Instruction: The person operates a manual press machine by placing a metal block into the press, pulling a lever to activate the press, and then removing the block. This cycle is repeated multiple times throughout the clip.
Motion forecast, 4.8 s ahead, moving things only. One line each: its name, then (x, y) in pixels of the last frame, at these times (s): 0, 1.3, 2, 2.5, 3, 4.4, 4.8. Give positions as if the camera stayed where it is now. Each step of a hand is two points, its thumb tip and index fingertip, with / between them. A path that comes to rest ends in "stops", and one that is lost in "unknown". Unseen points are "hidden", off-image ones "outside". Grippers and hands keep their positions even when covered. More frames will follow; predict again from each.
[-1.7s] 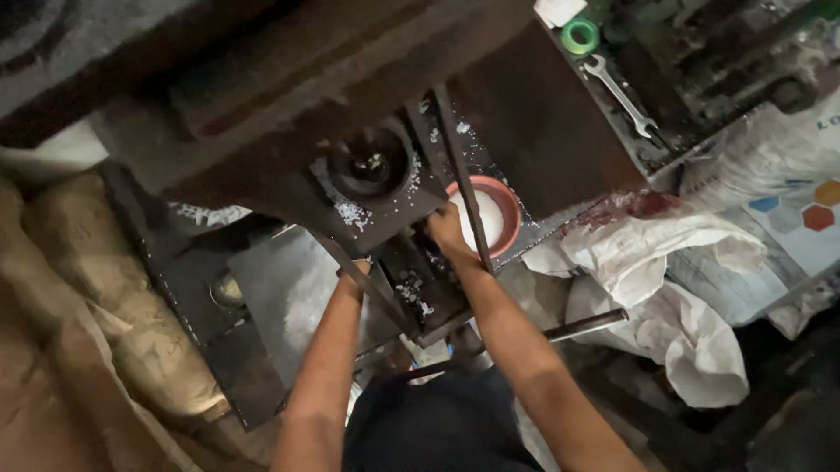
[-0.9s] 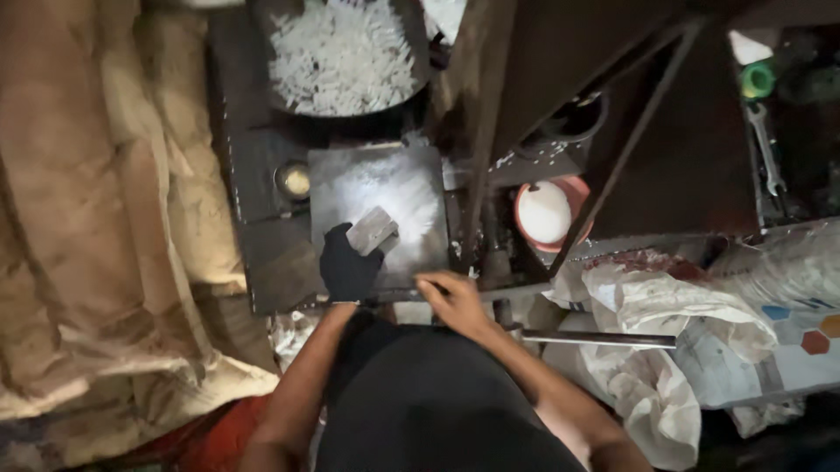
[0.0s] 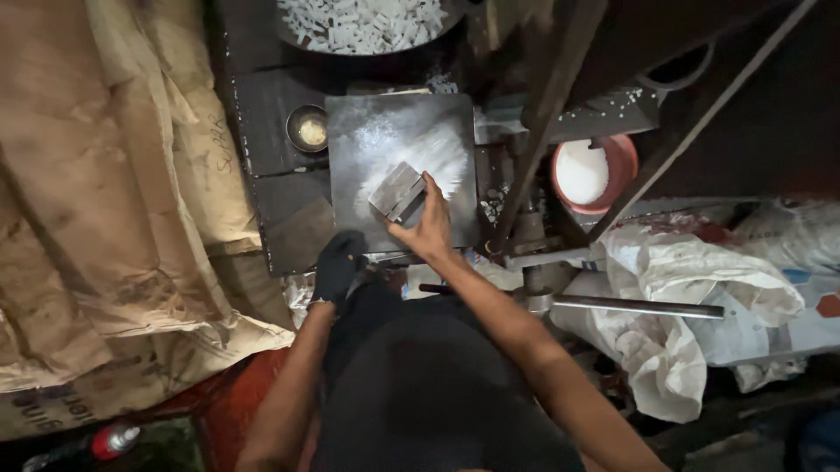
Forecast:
steel mold block: (398, 191) (377, 185) (385, 198) (431, 195) (438, 201) (395, 189) (398, 187)
left hand: (357, 245)/(359, 239) (475, 140)/(466, 136) (401, 222)/(384, 175) (431, 218)/(431, 165) (441, 221)/(458, 181) (390, 158)/(381, 151) (389, 160)/(380, 153)
right hand: (389, 224)/(430, 174) (539, 210)/(544, 203) (539, 210)/(544, 203) (540, 216)/(544, 210) (544, 217)/(547, 209) (416, 201)/(413, 208) (415, 216)/(414, 201)

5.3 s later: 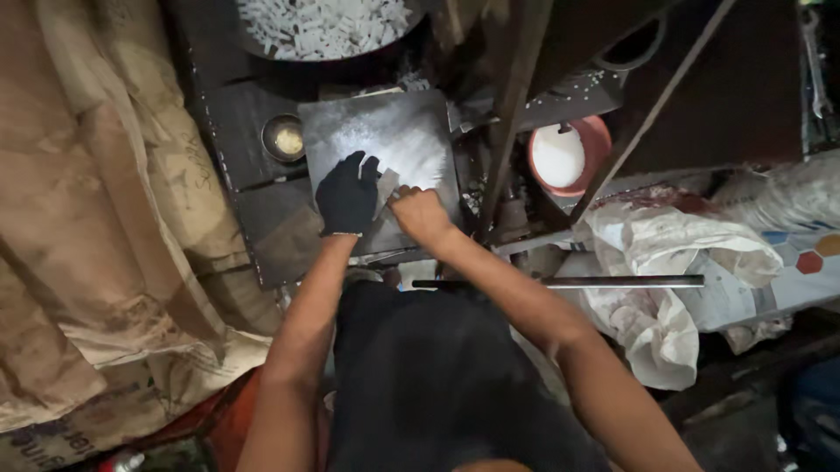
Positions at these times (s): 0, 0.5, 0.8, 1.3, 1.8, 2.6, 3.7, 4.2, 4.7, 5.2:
steel mold block: (383, 191) (382, 195) (378, 196) (375, 211) (387, 194) stops
left hand: (373, 164)/(363, 157) (358, 178)/(360, 166) (370, 228)/(341, 194) (384, 216)/(364, 204) (431, 255)/(425, 240) (453, 186)/(443, 166) (365, 171)/(363, 161) outside outside (342, 45)/(321, 13)
right hand: (402, 211)/(398, 206) (425, 151)/(433, 141) (410, 195)/(397, 161) (382, 189)/(376, 185) (509, 222)/(507, 223) (525, 207)/(526, 207) (456, 225)/(452, 216) (532, 211)/(539, 205) (522, 212)/(524, 206) (519, 198)/(526, 191)

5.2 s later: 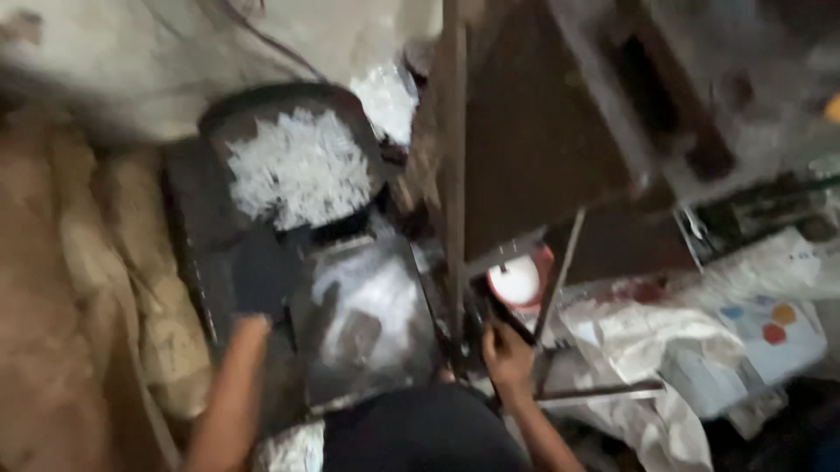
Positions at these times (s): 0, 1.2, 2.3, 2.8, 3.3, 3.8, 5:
steel mold block: (354, 341) (428, 267) stops
steel crossbar screw handle: (525, 396) (525, 396) (525, 396) (499, 418) (503, 406) (505, 415) (515, 416)
left hand: (309, 242)/(290, 219) (435, 283)/(407, 260) (378, 332)/(385, 324) (406, 414)/(414, 396) (406, 462)/(410, 455) (428, 466)/(423, 455) (480, 347)/(486, 351)
right hand: (490, 332)/(496, 323) (495, 340)/(498, 332) (543, 410)/(546, 399) (532, 387)/(518, 384) (636, 331)/(617, 339) (632, 333)/(608, 341) outside

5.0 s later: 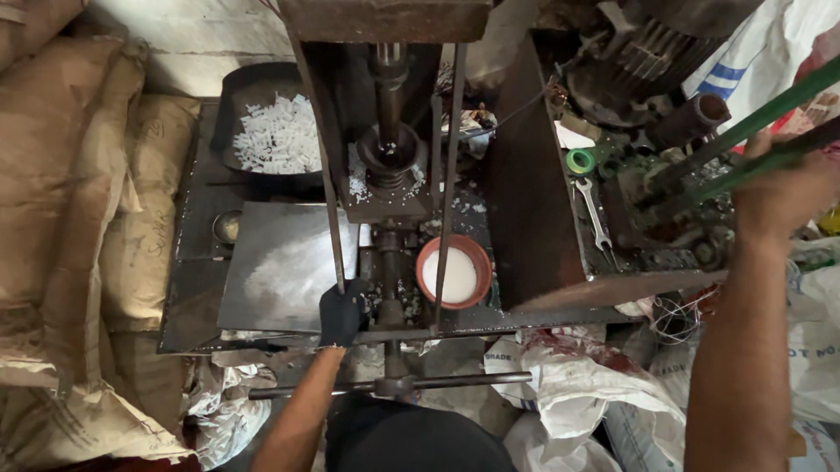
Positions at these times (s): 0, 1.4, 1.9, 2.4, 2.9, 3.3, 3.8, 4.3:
black-handled control lever: (780, 203) (783, 253) (781, 251) (778, 250) (770, 223) stops
handful of white plastic granules: hidden hidden hidden hidden hidden (452, 271) (463, 273) (488, 229)
left hand: (361, 282)/(367, 290) (358, 278)/(363, 286) (354, 283)/(360, 287) (357, 275)/(363, 279) (360, 273)/(365, 275) (362, 274)/(365, 279) (359, 273)/(361, 274) (358, 281)/(360, 286)
right hand: (761, 152)/(761, 156) (786, 243)/(784, 252) unknown

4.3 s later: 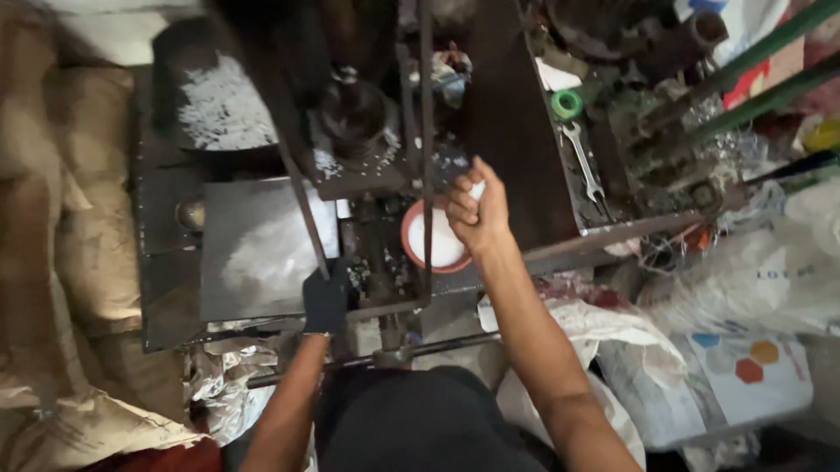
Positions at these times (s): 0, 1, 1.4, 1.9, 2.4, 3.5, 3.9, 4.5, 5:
black-handled control lever: (795, 167) (795, 167) (795, 167) (795, 167) (795, 167) (776, 163) (771, 162) hidden hidden
handful of white plastic granules: (475, 191) (377, 77) hidden hidden hidden hidden hidden hidden hidden
left hand: (343, 261)/(346, 265) (347, 263)/(349, 262) (345, 263)/(348, 271) (342, 262)/(345, 269) (339, 263)/(345, 270) (340, 266)/(346, 269) (347, 266)/(346, 267) (301, 370)/(292, 367) (313, 375)/(303, 370)
right hand: (478, 159)/(480, 181) (402, 37)/(383, 49) (377, 51)/(372, 47) (322, 99)/(371, 53) (477, 189)/(482, 189) unknown

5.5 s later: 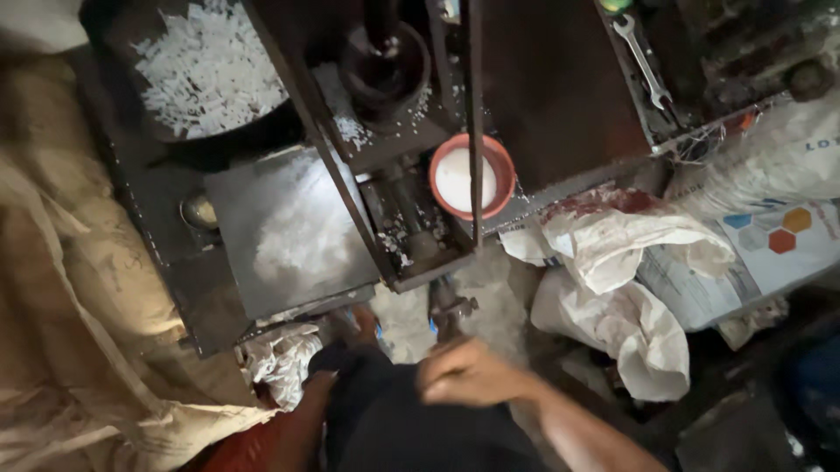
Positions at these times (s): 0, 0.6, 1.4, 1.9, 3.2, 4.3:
steel mold block: (369, 177) hidden hidden (349, 165) (286, 239) (286, 239)
steel crossbar screw handle: (453, 312) (458, 303) (475, 305) stops
left hand: (366, 333)/(357, 336) (331, 341)/(339, 343) (363, 182)/(355, 165) (352, 183)/(333, 159) (282, 275)/(288, 270) (340, 286)/(319, 263)
right hand: (439, 386)/(440, 389) (336, 351)/(337, 343) (428, 145)/(421, 149) (440, 164)/(436, 162) (300, 292)/(275, 275) (328, 289)/(336, 245)

